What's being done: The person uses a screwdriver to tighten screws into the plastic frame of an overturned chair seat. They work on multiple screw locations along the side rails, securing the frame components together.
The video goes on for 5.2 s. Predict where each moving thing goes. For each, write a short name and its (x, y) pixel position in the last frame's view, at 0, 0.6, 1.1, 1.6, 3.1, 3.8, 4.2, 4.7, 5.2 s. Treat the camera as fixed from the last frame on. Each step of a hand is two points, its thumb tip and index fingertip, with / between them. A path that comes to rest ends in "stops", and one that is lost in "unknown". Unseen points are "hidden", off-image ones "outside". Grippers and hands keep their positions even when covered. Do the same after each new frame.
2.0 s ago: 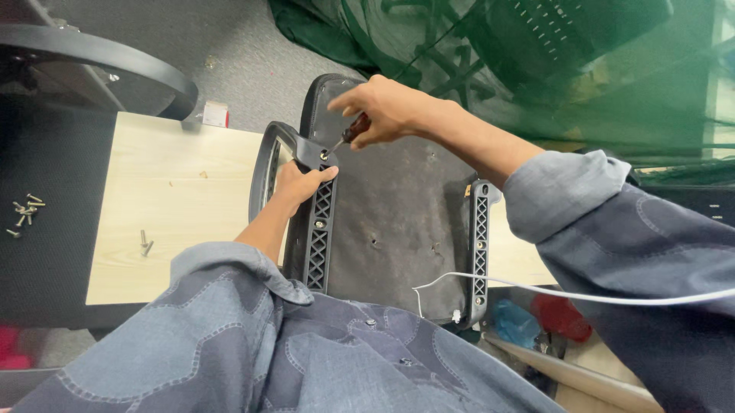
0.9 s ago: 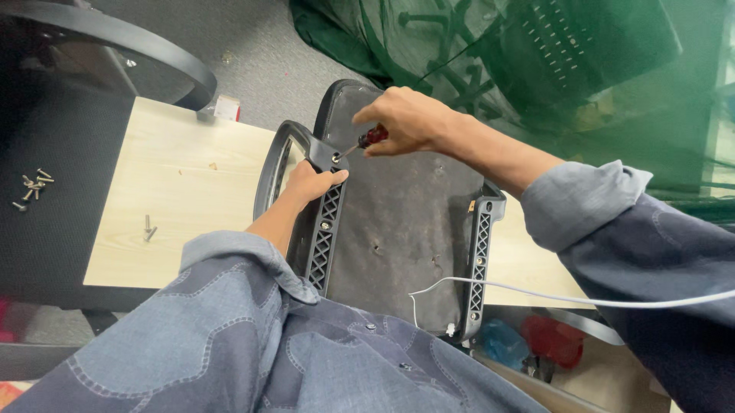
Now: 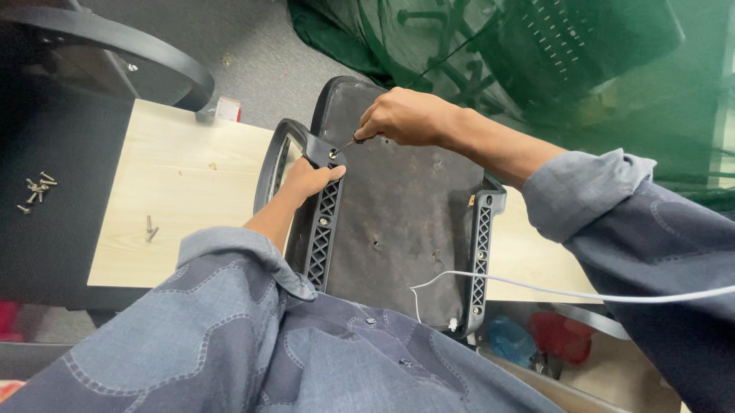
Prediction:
red and black screwdriver: (358, 138) (357, 133) (352, 129) (373, 142) (389, 233) stops
left hand: (341, 172)/(326, 164) (340, 173)/(325, 161) (341, 175)/(323, 166) (337, 183)/(315, 170) (327, 156)/(332, 155) (325, 175)/(335, 170) (328, 166)/(332, 169) (323, 168)/(328, 169) (324, 162)/(328, 165)
right hand: (382, 135)/(354, 136) (366, 121)/(377, 135) (366, 133)/(361, 134) (382, 147)/(371, 138) (395, 245)/(399, 228) stops

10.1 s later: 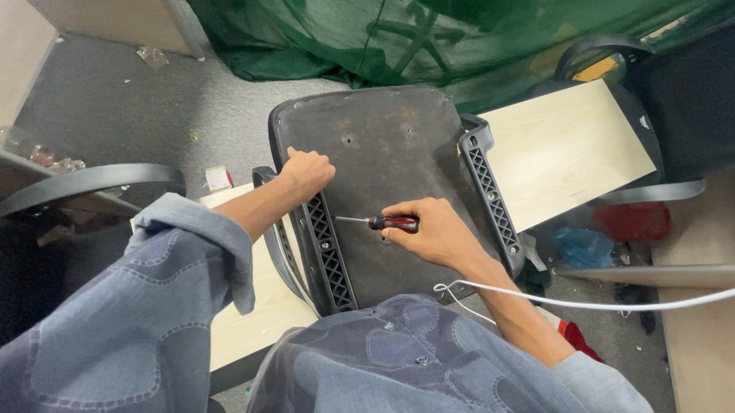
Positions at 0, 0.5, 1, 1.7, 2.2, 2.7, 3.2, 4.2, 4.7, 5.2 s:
red and black screwdriver: (378, 223) (378, 223) (379, 222) (336, 154) (318, 147) (314, 154) (309, 148) (314, 155) stops
left hand: (312, 181)/(317, 180) (313, 180)/(316, 179) (309, 185)/(315, 179) (322, 202)/(306, 209) (322, 202)/(309, 210) (323, 202)/(305, 213) (325, 202)/(310, 210) (314, 185)/(304, 195) stops
right hand: (388, 234)/(388, 213) (388, 234)/(388, 215) (390, 234)/(389, 213) (348, 135)/(356, 128) (317, 128)/(328, 121) (322, 149)/(320, 136) (316, 162)/(290, 131) (310, 144)/(331, 149) (331, 147)/(309, 159) (302, 141)/(338, 147)

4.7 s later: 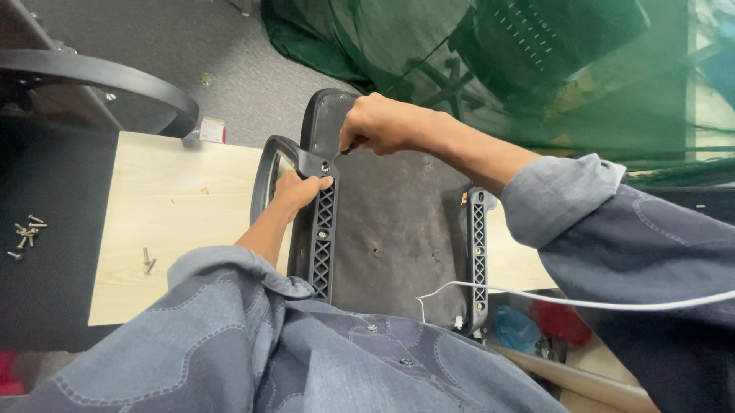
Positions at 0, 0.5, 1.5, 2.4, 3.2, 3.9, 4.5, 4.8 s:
right hand: (370, 144)/(345, 146) (350, 127)/(376, 147) (358, 136)/(361, 140) (364, 153)/(388, 137) (362, 140)/(338, 145) (360, 135)/(344, 127) (352, 139)/(349, 122) (341, 139)/(352, 124)

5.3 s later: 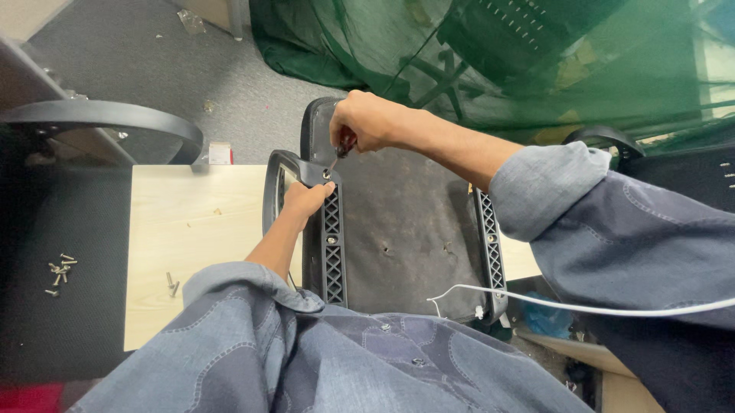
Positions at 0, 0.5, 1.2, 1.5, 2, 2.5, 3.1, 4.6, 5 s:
red and black screwdriver: (343, 148) (346, 148) (358, 156) (361, 168) (363, 190) (356, 206) (357, 200) (361, 206) (363, 171)
left hand: (331, 187)/(320, 192) (331, 188)/(320, 193) (332, 187)/(316, 195) (332, 188)/(315, 195) (331, 191)/(318, 198) (329, 199)/(317, 208) (331, 197)/(322, 204) (330, 201)/(317, 206) (331, 200)/(317, 202)
right hand: (356, 146)/(338, 142) (366, 140)/(343, 144) (369, 159)/(359, 150) (371, 172)/(359, 162) (370, 197)/(364, 187) (361, 217)/(357, 200) (365, 209)/(357, 204) (364, 217)/(361, 199) (368, 174)/(366, 164)

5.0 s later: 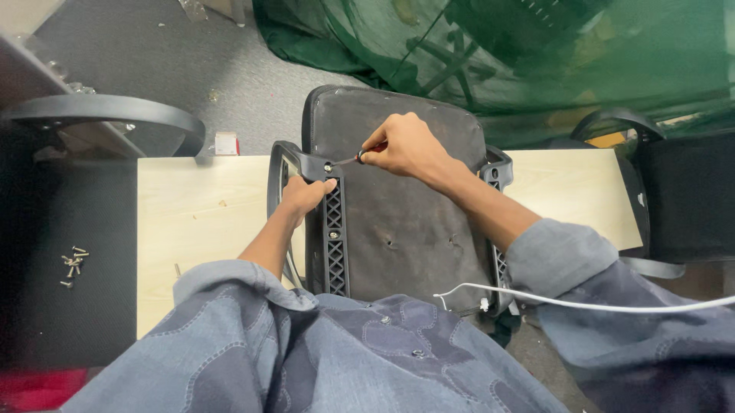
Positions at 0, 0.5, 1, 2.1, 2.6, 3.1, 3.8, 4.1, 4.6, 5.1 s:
red and black screwdriver: (363, 156) (357, 147) (351, 141) (337, 140) (342, 143) (380, 192) (369, 226) stops
left hand: (332, 185)/(318, 187) (332, 182)/(324, 185) (333, 181)/(322, 182) (333, 181)/(320, 187) (332, 181)/(322, 184) (333, 201)/(320, 195) (339, 209)/(329, 208) (340, 210)/(321, 210) stops
right hand: (368, 159)/(366, 149) (360, 149)/(361, 138) (361, 145)/(351, 138) (346, 133)/(325, 139) (357, 136)/(336, 140) (391, 188)/(391, 182) (378, 221)/(378, 215) (378, 221)/(379, 213) (374, 222)/(376, 213) (374, 224)/(382, 214)

